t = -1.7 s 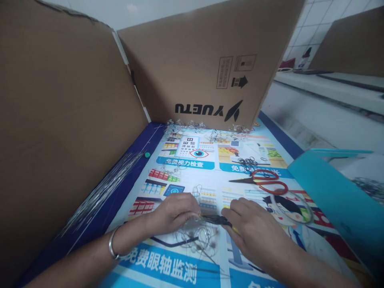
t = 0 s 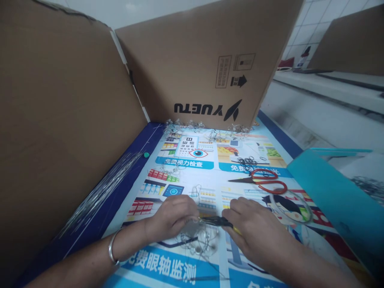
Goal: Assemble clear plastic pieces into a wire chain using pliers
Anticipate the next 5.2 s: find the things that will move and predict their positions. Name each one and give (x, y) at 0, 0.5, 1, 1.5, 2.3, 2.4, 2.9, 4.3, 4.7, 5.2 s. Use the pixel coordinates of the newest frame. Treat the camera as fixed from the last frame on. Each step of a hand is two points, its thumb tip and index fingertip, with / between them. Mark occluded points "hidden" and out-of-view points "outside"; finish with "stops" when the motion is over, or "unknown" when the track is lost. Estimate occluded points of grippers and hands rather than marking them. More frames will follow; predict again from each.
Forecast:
right hand: (229, 224)/(226, 223) (226, 227)/(223, 224) (228, 226)/(225, 225) (230, 229)/(226, 228) (229, 227)/(228, 228) (230, 226)/(229, 227) (232, 228)/(230, 228) (224, 227)/(219, 226) (223, 225)/(221, 227) (221, 227)/(222, 227)

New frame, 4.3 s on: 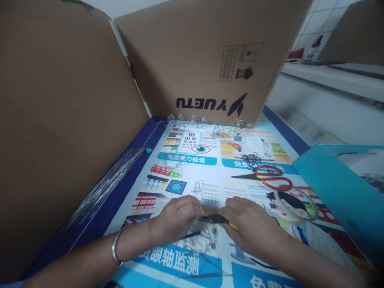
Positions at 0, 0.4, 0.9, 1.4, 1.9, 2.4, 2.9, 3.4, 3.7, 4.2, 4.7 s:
yellow-handled pliers: (221, 219) (221, 220) (221, 220) (221, 219) (221, 220) (221, 220) (229, 220) (227, 221) stops
wire chain with clear plastic pieces: (203, 234) (202, 234) (202, 235) (202, 234) (202, 235) (203, 235) (200, 227) (197, 226) (194, 225) (198, 229) (201, 233)
left hand: (195, 213)/(205, 216) (196, 214)/(204, 218) (196, 214)/(204, 219) (195, 214)/(204, 219) (197, 215)/(204, 220) (197, 215)/(205, 221) (191, 205)/(195, 210) (190, 204)/(194, 208) (189, 204)/(193, 207) (192, 206)/(197, 211) (198, 214)/(200, 222)
right hand: (227, 223)/(223, 221) (226, 221)/(224, 222) (224, 222)/(225, 223) (222, 223)/(224, 223) (225, 223)/(225, 224) (225, 223)/(226, 224) (233, 223)/(232, 222) stops

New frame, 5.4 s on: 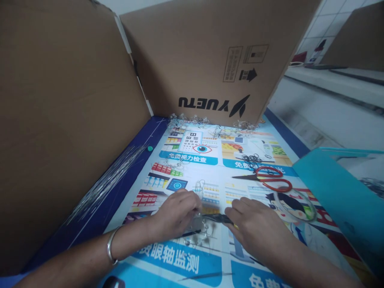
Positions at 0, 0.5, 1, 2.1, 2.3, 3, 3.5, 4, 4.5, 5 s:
left hand: (194, 208)/(199, 214) (194, 207)/(200, 212) (193, 208)/(200, 214) (195, 203)/(198, 210) (195, 204)/(198, 211) (193, 207)/(198, 214) (193, 206)/(198, 212) (193, 207)/(197, 214) (193, 210)/(198, 218) (196, 203)/(194, 208)
right hand: (230, 223)/(231, 221) (227, 222)/(227, 219) (226, 220)/(224, 217) (225, 216)/(224, 215) (225, 217)/(225, 216) (226, 218)/(227, 217) (223, 218)/(224, 215) (223, 221)/(225, 219) (226, 223)/(227, 223) (226, 218)/(228, 219)

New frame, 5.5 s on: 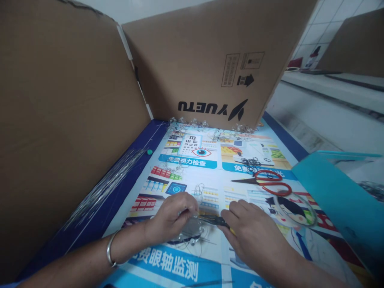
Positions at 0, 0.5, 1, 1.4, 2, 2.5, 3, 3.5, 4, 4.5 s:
left hand: (193, 209)/(195, 216) (192, 210)/(195, 219) (192, 209)/(194, 219) (192, 213)/(194, 222) (191, 214)/(192, 223) (191, 208)/(191, 217) (190, 207)/(188, 214) (191, 215)/(192, 225) stops

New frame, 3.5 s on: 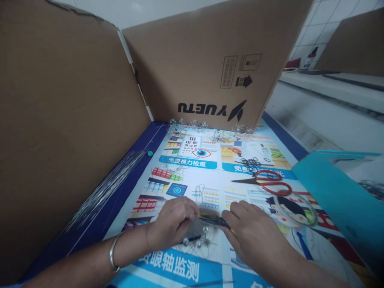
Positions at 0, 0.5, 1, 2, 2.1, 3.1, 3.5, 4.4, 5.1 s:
wire chain with clear plastic pieces: (197, 232) (196, 229) (197, 230) (190, 221) (189, 221) (188, 224) (194, 228) (197, 230) (199, 231)
left hand: (191, 215)/(192, 225) (192, 212)/(194, 222) (193, 213)/(194, 223) (189, 205)/(186, 212) (189, 204)/(185, 209) (190, 206)/(184, 209) (192, 210)/(188, 218) (191, 210)/(192, 217) (191, 210)/(196, 217)

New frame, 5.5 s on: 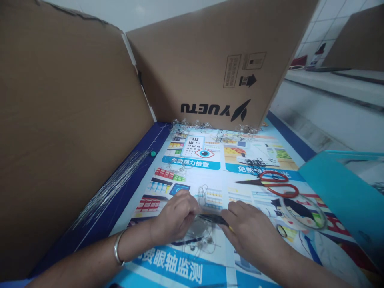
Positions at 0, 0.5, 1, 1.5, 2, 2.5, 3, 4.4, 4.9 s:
yellow-handled pliers: (220, 220) (219, 219) (219, 219) (220, 220) (220, 221) (221, 219) (220, 219) (221, 220) (230, 205)
wire chain with clear plastic pieces: (200, 231) (201, 231) (201, 231) (201, 231) (201, 232) (197, 229) (200, 231) (201, 231) (191, 211)
left hand: (194, 211)/(198, 218) (192, 211)/(196, 217) (193, 211)/(196, 218) (193, 210)/(195, 218) (193, 211)/(195, 219) (192, 210)/(192, 217) (192, 212)/(193, 219) (194, 211)/(196, 218) (183, 193)/(183, 199)
right hand: (225, 223)/(224, 223) (223, 223)/(222, 222) (224, 223)/(223, 223) (224, 223)/(222, 223) (222, 225)/(222, 225) (227, 222)/(225, 222) (225, 223)/(224, 223) (225, 224)/(224, 224) (232, 207)/(236, 208)

